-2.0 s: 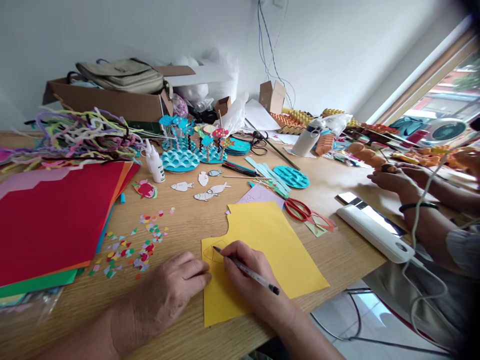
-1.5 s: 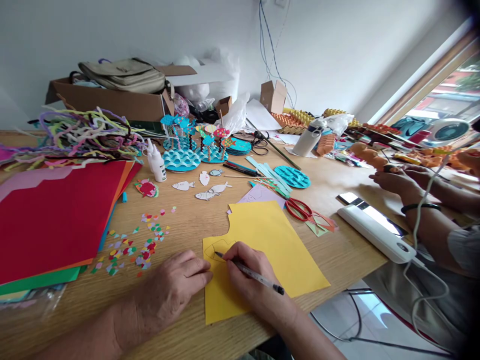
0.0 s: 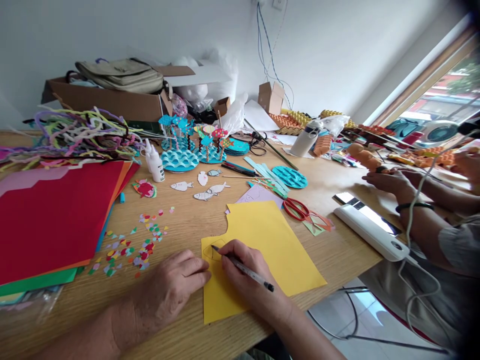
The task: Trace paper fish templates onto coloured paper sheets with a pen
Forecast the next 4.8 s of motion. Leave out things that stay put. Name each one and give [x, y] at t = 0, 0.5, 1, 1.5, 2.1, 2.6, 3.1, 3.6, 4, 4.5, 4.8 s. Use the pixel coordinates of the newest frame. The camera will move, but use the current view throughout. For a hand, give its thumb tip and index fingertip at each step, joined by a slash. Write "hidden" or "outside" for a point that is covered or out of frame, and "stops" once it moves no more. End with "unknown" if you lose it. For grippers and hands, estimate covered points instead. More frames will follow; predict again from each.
left hand: [191, 273]/[214, 281] [196, 273]/[216, 279] [195, 274]/[216, 278] [193, 273]/[214, 281] [195, 274]/[216, 279] [194, 274]/[216, 279] [190, 273]/[214, 274] stops
right hand: [226, 258]/[219, 260] [232, 268]/[227, 271] [232, 268]/[227, 270] [226, 258]/[220, 259] [233, 268]/[228, 269] [232, 267]/[228, 270] [228, 267]/[221, 268] stops

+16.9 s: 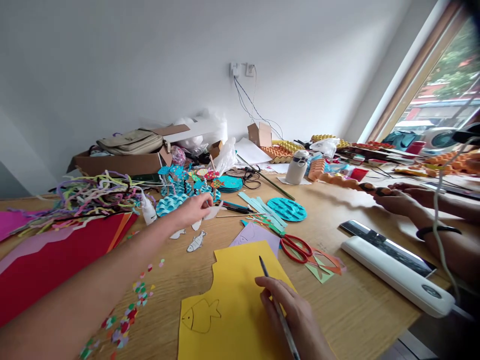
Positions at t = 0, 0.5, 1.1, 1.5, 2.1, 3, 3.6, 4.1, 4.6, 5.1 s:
ballpoint pen: [278, 308] [280, 309] [279, 309] [279, 310] [279, 311] [279, 309] outside outside outside outside
large striped paper fish template: [197, 242] [197, 242] [197, 242] [197, 242] [200, 240] [197, 227] [211, 328] outside outside outside
white fork-tailed paper fish template: [212, 212] [213, 230] [214, 241] stops
left hand: [215, 210]/[214, 206] [215, 224]/[214, 219] [192, 212]/[191, 207] [196, 241]/[196, 234] [201, 242]/[201, 235] [202, 232]/[202, 226] [203, 339]/[201, 313] outside/[195, 344] outside outside
right hand: [267, 291]/[255, 284] [266, 290]/[254, 283] [267, 291]/[255, 285] [266, 292]/[254, 286] [266, 292]/[254, 286] [268, 291]/[256, 287] [245, 340]/[234, 315] outside/[218, 353] [233, 358]/[218, 352] outside/[217, 354]

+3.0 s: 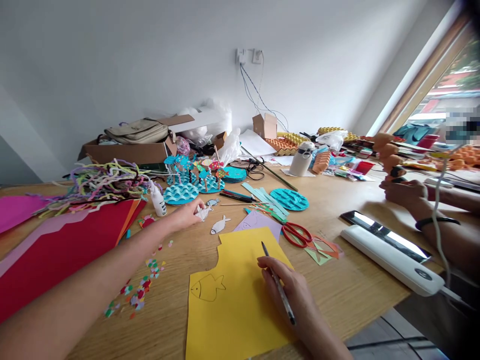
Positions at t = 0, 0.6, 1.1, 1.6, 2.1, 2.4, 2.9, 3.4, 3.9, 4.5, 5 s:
ballpoint pen: [278, 283] [264, 320] [256, 344] [253, 337] [250, 339] [249, 337] [248, 359] [242, 342] [241, 339] [238, 328] [245, 324]
large striped paper fish template: [203, 213] [218, 295] [215, 326] [213, 325] [212, 326] [211, 327] [209, 330] [209, 327] [210, 323] [211, 316] [212, 317]
left hand: [208, 217]/[207, 212] [210, 303]/[209, 283] [203, 333]/[203, 309] [178, 327]/[198, 337] [184, 340]/[201, 344] [189, 348]/[202, 340] [189, 352]/[203, 338] [184, 343]/[204, 335] [181, 344]/[204, 334] [178, 339]/[208, 326] [180, 335]/[209, 327]
right hand: [269, 269]/[257, 265] [248, 304]/[239, 284] [239, 322]/[224, 315] [236, 319]/[223, 315] [233, 322]/[222, 317] [233, 323]/[221, 316] [229, 332]/[216, 329] [227, 331]/[215, 328] [226, 327]/[214, 324] [226, 320]/[214, 316] [232, 309]/[218, 309]

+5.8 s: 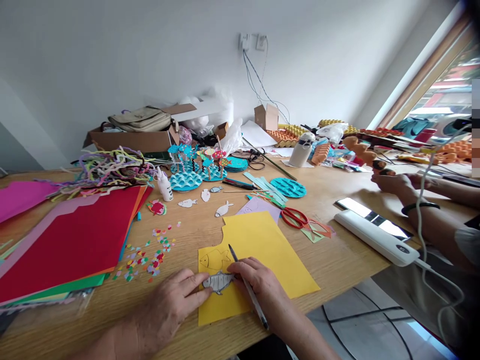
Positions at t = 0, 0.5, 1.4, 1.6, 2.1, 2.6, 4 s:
ballpoint pen: [248, 286] [248, 286] [248, 287] [248, 287] [248, 286] [249, 286] [261, 277]
left hand: [191, 293]/[213, 290] [195, 293]/[214, 292] [199, 293]/[216, 280] [202, 293]/[216, 282] [196, 296]/[213, 290] [198, 299]/[215, 296] [203, 294]/[213, 296]
right hand: [237, 275]/[225, 276] [238, 276]/[225, 277] [237, 276]/[225, 276] [237, 276]/[224, 276] [237, 275]/[225, 275] [237, 275]/[225, 276] [245, 270]/[238, 266]

